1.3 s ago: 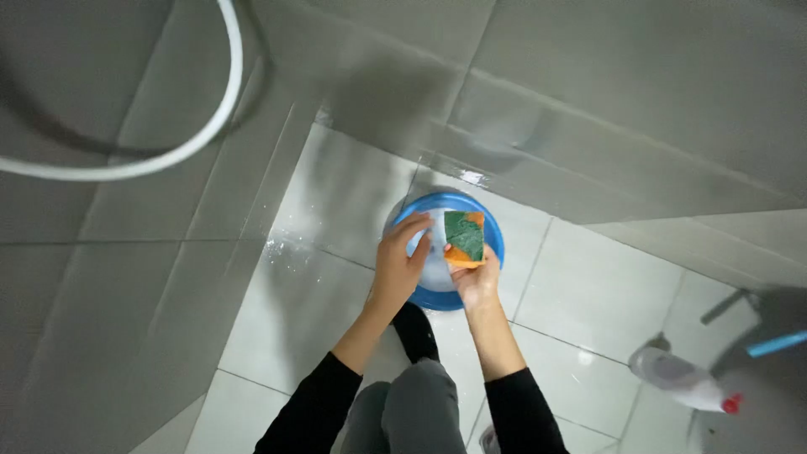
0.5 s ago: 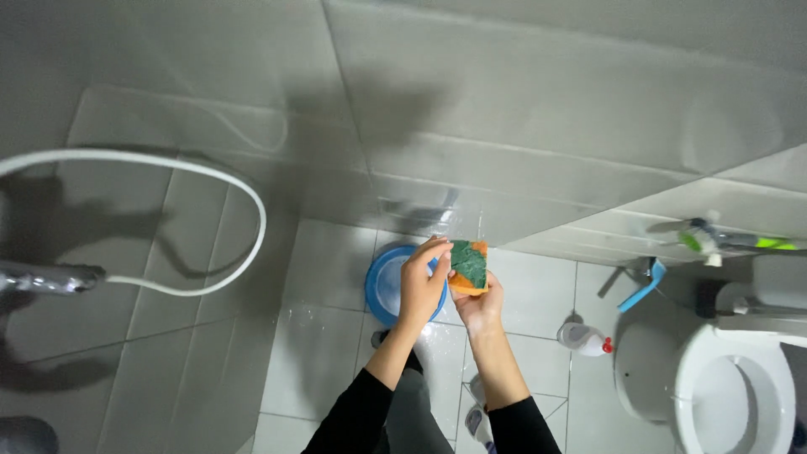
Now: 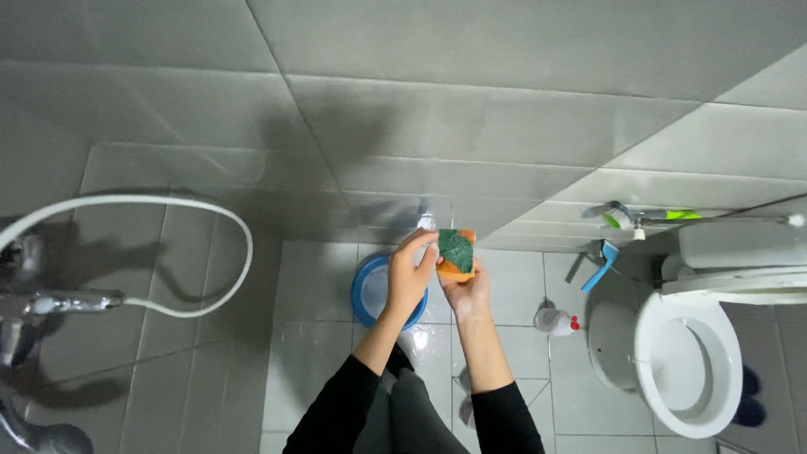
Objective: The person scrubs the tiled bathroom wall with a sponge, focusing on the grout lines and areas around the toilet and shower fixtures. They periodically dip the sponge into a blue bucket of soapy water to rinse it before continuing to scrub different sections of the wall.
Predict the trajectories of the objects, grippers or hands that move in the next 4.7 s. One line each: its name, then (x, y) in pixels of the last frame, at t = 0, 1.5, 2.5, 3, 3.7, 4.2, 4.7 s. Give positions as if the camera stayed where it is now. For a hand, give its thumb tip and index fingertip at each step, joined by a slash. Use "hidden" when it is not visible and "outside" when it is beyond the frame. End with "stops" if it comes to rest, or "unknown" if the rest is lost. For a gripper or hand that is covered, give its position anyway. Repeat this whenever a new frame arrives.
orange sponge with green scouring pad: (455, 253) (629, 227) outside outside outside outside outside
left hand: (433, 248)/(435, 234) (600, 224)/(602, 205) (670, 82)/(711, 38) (681, 88)/(719, 39) (741, 93)/(797, 39) outside outside
right hand: (467, 256)/(458, 243) (641, 228)/(646, 210) (790, 63)/outside outside outside outside outside

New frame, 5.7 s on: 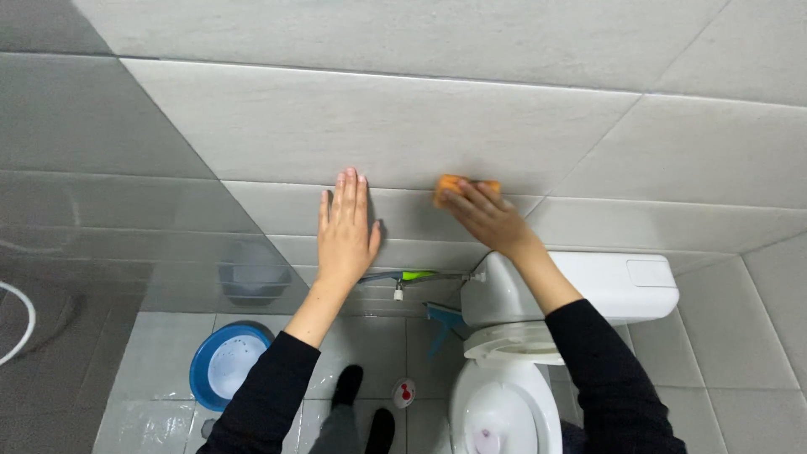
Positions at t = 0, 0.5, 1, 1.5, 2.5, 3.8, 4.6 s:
orange sponge with green scouring pad: (467, 192) (478, 157) (507, 197) (472, 211) (549, 173) (528, 155) (482, 200)
left hand: (375, 224)/(359, 177) (382, 221)/(362, 178) (402, 231)/(403, 192) (399, 230)/(401, 193) (452, 218)/(458, 176) (479, 210)/(472, 168) (450, 239)/(438, 200)
right hand: (463, 212)/(442, 196) (459, 183)/(451, 161) (495, 219)/(492, 208) (462, 232)/(456, 221) (537, 198)/(529, 177) (509, 184)/(495, 165) (476, 219)/(461, 209)

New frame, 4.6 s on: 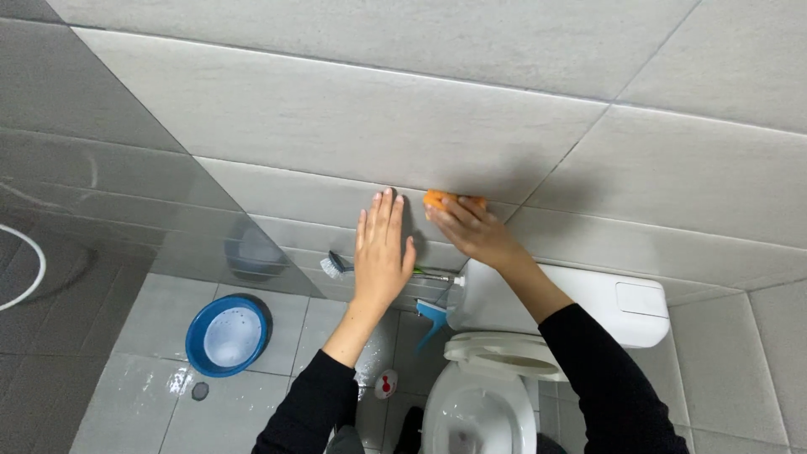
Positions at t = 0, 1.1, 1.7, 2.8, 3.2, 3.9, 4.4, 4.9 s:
orange sponge with green scouring pad: (454, 203) (471, 231) (420, 232) (370, 209) (351, 223) (309, 214) (282, 188) (305, 194)
left hand: (409, 239)/(397, 197) (396, 277)/(381, 244) (370, 270)/(354, 239) (302, 266)/(288, 238) (281, 262)/(266, 235) (239, 254)/(223, 229) (223, 246)/(204, 221) (223, 237)/(202, 213)
right hand: (447, 222)/(430, 210) (472, 255)/(457, 241) (422, 255)/(410, 243) (368, 231)/(351, 220) (363, 248)/(342, 236) (316, 237)/(297, 225) (292, 209)/(263, 202) (309, 215)/(286, 206)

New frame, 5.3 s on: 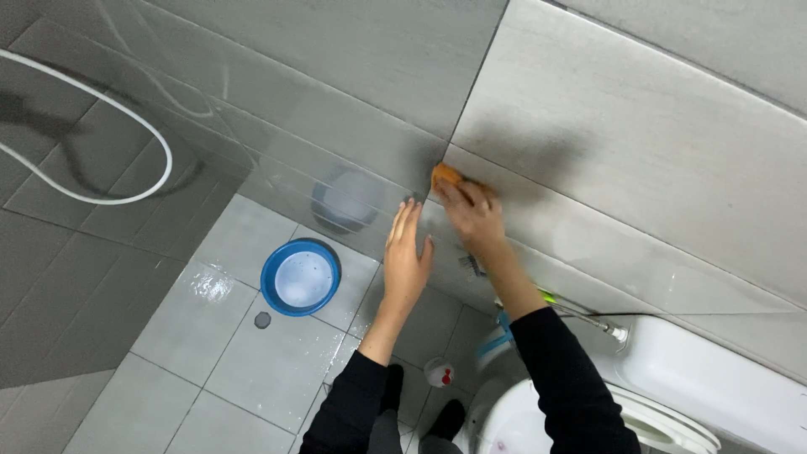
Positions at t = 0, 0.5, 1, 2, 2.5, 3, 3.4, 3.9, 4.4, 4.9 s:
orange sponge with green scouring pad: (455, 183) (488, 200) (468, 220) (522, 247) (516, 258) (553, 262) (563, 281) (634, 300) (580, 291) (547, 269)
left hand: (427, 238)/(417, 205) (421, 245)/(414, 212) (414, 252)/(409, 221) (436, 267)/(433, 238) (474, 295)/(473, 264) (504, 315)/(504, 285) (523, 327)/(524, 299) (544, 337)/(546, 307) (544, 343)/(544, 313) (523, 336)/(519, 308)
right hand: (464, 215)/(441, 196) (478, 215)/(470, 203) (463, 243)/(454, 226) (514, 269)/(502, 250) (510, 280)/(504, 267) (546, 275)/(544, 270) (553, 297)/(552, 288) (629, 307)/(629, 305) (572, 301)/(574, 296) (539, 286)/(536, 275)

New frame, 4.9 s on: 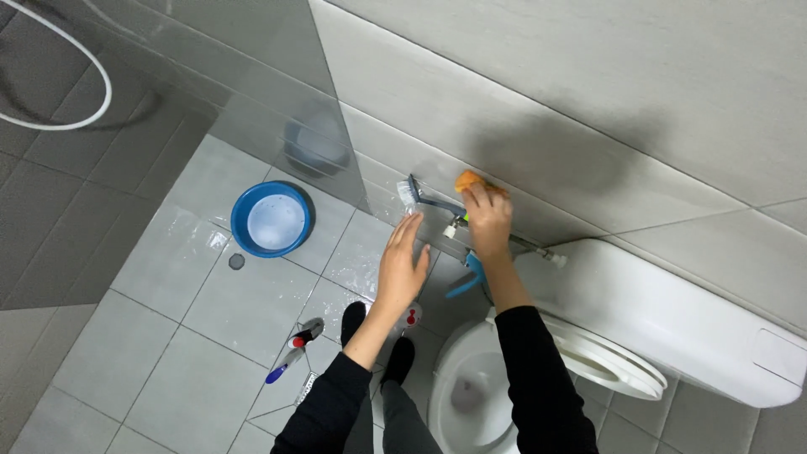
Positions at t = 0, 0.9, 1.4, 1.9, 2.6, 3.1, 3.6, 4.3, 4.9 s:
orange sponge with green scouring pad: (478, 184) (415, 158) (400, 141) (388, 144) (389, 150) (357, 148) (384, 172) (392, 178) (413, 197)
left hand: (425, 248)/(419, 214) (357, 198)/(348, 164) (327, 180)/(319, 150) (311, 176)/(304, 146) (305, 179)/(294, 149) (326, 194)/(312, 168) (340, 194)/(331, 171) (351, 198)/(347, 179) (356, 203)/(352, 184)
right hand: (469, 204)/(466, 191) (411, 184)/(401, 162) (391, 173)/(387, 152) (378, 160)/(371, 146) (384, 173)/(374, 156) (355, 172)/(345, 149) (381, 193)/(374, 175) (387, 183)/(383, 177) (407, 204)/(405, 201)

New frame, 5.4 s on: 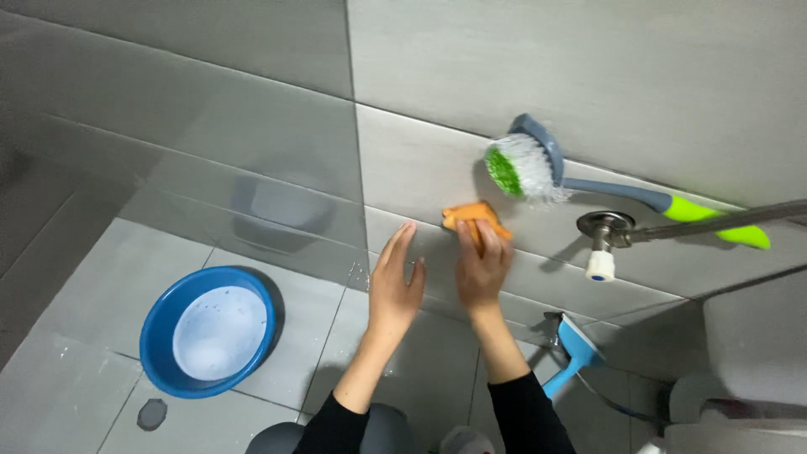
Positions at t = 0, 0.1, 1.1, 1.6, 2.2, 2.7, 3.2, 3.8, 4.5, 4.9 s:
orange sponge with green scouring pad: (475, 221) (509, 235) (575, 246) (617, 270) (623, 287) (580, 289) (597, 286) (571, 286) (533, 279) (512, 293)
left hand: (419, 260)/(411, 225) (427, 266)/(419, 228) (506, 300)/(506, 265) (532, 305)/(535, 270) (554, 313)/(561, 280) (555, 329)/(561, 296) (535, 334)/(538, 301) (503, 326)/(503, 298) (475, 317)/(472, 291) (462, 314)/(459, 290)
right hand: (471, 243)/(462, 223) (498, 249)/(497, 235) (556, 254)/(565, 244) (595, 287)/(609, 273) (597, 299)/(612, 290) (568, 302)/(573, 291) (586, 301)/(591, 290) (557, 298)/(563, 289) (524, 291)/(523, 283) (503, 311)/(499, 297)

